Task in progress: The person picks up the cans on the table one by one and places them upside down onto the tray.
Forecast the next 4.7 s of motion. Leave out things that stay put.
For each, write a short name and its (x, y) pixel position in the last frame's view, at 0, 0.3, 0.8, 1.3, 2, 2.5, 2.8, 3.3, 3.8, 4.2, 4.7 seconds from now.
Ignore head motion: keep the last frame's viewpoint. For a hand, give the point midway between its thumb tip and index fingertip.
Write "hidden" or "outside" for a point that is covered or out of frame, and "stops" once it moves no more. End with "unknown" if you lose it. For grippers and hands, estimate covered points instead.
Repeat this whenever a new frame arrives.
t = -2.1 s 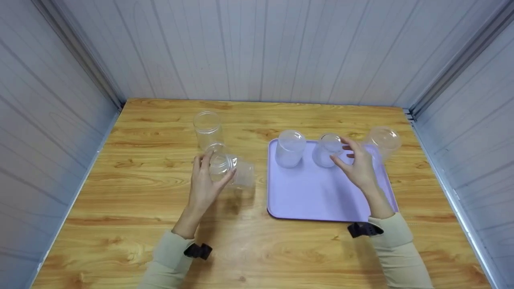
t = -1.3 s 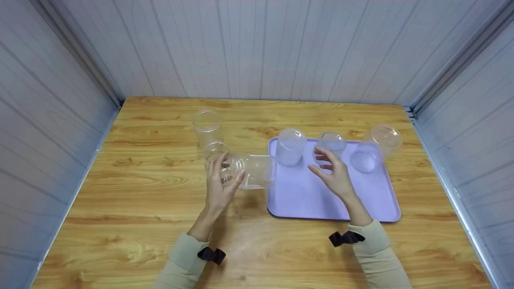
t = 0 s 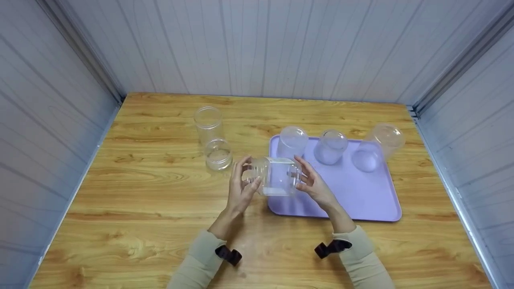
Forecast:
square clear plastic jar with label: (275, 177) (278, 177) (279, 178) (285, 178) (296, 180) (310, 183) (321, 180) (336, 182) (353, 181) (365, 183) (376, 184)
left hand: (253, 166) (255, 167) (255, 167) (250, 164) (239, 160) (229, 155) (226, 150) (226, 146) stops
right hand: (292, 168) (291, 168) (291, 170) (297, 169) (302, 172) (314, 171) (324, 168) (338, 169) (356, 170) (368, 171) (377, 172)

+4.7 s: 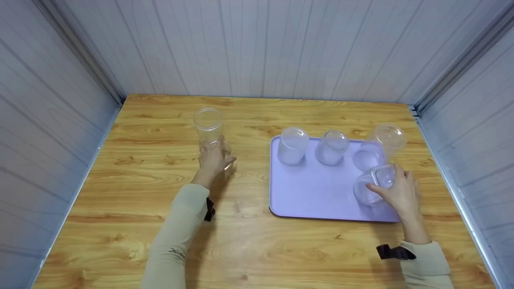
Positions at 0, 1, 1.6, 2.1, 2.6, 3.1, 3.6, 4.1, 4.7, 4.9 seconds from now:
square clear plastic jar with label: (377, 185) (386, 190) stops
short round clear plastic jar: (218, 155) (219, 156) (220, 157) (223, 156) (228, 155) (235, 157) (243, 158) (255, 164) (267, 169) (270, 170)
left hand: (227, 145) (226, 146) (227, 146) (229, 148) (231, 149) (235, 150) (241, 152) (250, 156) (261, 162) (264, 163)
right hand: (379, 173) (386, 176) (385, 175) (383, 171) (378, 168) (364, 167) (343, 166) (324, 167) (305, 170) (302, 171)

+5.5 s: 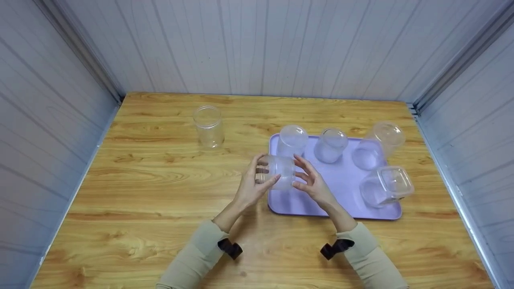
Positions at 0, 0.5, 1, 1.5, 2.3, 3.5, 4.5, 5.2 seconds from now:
short round clear plastic jar: (279, 172) (282, 174) (283, 174) (288, 175) (305, 181) (327, 190) (332, 189) (334, 188)
left hand: (271, 163) (274, 164) (275, 164) (267, 157) (242, 140) (212, 114) (210, 112) (207, 112)
right hand: (290, 167) (288, 167) (286, 167) (290, 168) (298, 176) (317, 187) (324, 184) (324, 184)

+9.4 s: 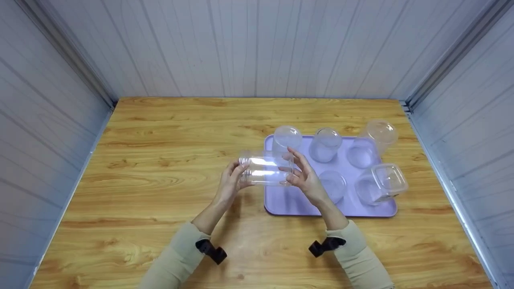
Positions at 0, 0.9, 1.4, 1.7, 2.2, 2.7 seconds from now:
tall round clear plastic jar: (266, 168) (272, 169) (285, 174) (287, 176) (290, 180) (289, 181)
left hand: (244, 161) (244, 162) (236, 161) (232, 160) (229, 156) (227, 153)
right hand: (285, 160) (289, 160) (289, 164) (286, 168) (284, 172) (280, 172)

